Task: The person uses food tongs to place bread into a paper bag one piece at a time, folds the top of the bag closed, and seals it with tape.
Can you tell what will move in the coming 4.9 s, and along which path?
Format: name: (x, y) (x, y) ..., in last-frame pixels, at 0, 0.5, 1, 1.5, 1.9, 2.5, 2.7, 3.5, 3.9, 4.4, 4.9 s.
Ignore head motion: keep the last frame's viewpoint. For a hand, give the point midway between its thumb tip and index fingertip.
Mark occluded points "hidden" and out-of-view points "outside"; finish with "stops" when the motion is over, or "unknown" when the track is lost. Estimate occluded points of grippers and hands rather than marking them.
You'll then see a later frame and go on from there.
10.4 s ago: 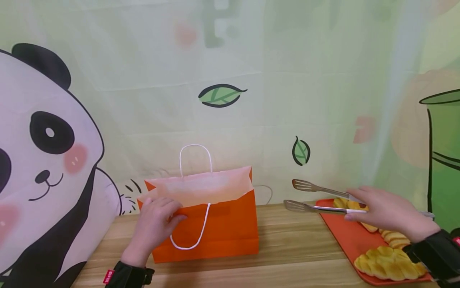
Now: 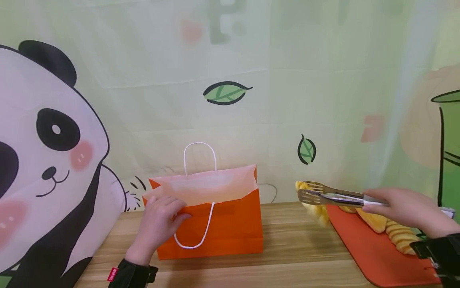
metal food tongs: (351, 199) (338, 191) (330, 185) (320, 176) (312, 168) (299, 161) (295, 157) (273, 170) (264, 176) (255, 181) (250, 184)
braided yellow bread: (313, 202) (299, 193) (290, 185) (280, 173) (272, 166) (258, 158) (254, 152) (234, 168) (226, 175) (221, 181) (217, 185)
right hand: (348, 197) (336, 190) (329, 184) (321, 176) (313, 170) (301, 165) (298, 164) (279, 174) (269, 179) (261, 184) (255, 188)

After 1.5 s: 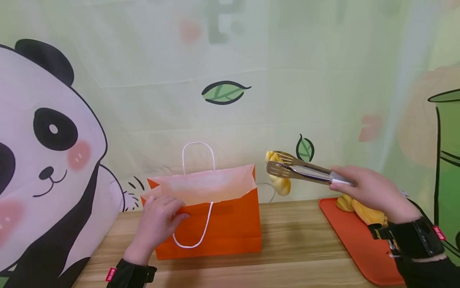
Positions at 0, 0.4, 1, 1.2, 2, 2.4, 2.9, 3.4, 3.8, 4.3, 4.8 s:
metal food tongs: (318, 175) (310, 167) (297, 160) (293, 157) (272, 170) (263, 176) (254, 180) (248, 184) (247, 181) (252, 183) (259, 183)
braided yellow bread: (278, 173) (270, 166) (257, 157) (253, 152) (233, 167) (224, 175) (219, 181) (216, 184) (208, 196) hidden hidden
right hand: (319, 175) (311, 170) (299, 165) (296, 163) (277, 173) (267, 179) (260, 183) (254, 187) (251, 185) (256, 186) (263, 186)

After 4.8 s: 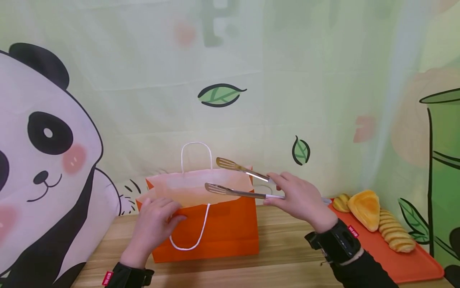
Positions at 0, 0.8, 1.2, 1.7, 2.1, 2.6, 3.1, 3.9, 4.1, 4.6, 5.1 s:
metal food tongs: (256, 185) (268, 182) (276, 180) (286, 180) (295, 180) (305, 183) (313, 186) (331, 194) (337, 196) (352, 201) (367, 207)
right hand: (260, 188) (270, 185) (277, 183) (288, 182) (296, 182) (304, 185) (312, 190) (329, 195) (335, 198) (348, 203) (361, 211)

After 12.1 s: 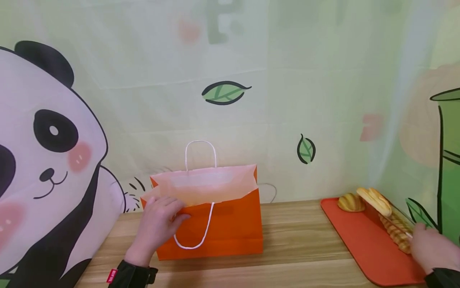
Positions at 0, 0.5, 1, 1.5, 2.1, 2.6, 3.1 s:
metal food tongs: hidden (389, 221) (371, 213) (357, 206) (336, 198) (324, 192) (310, 186)
triangular bread: hidden (361, 192) (344, 185) (326, 179) (304, 170) (291, 164) (269, 161)

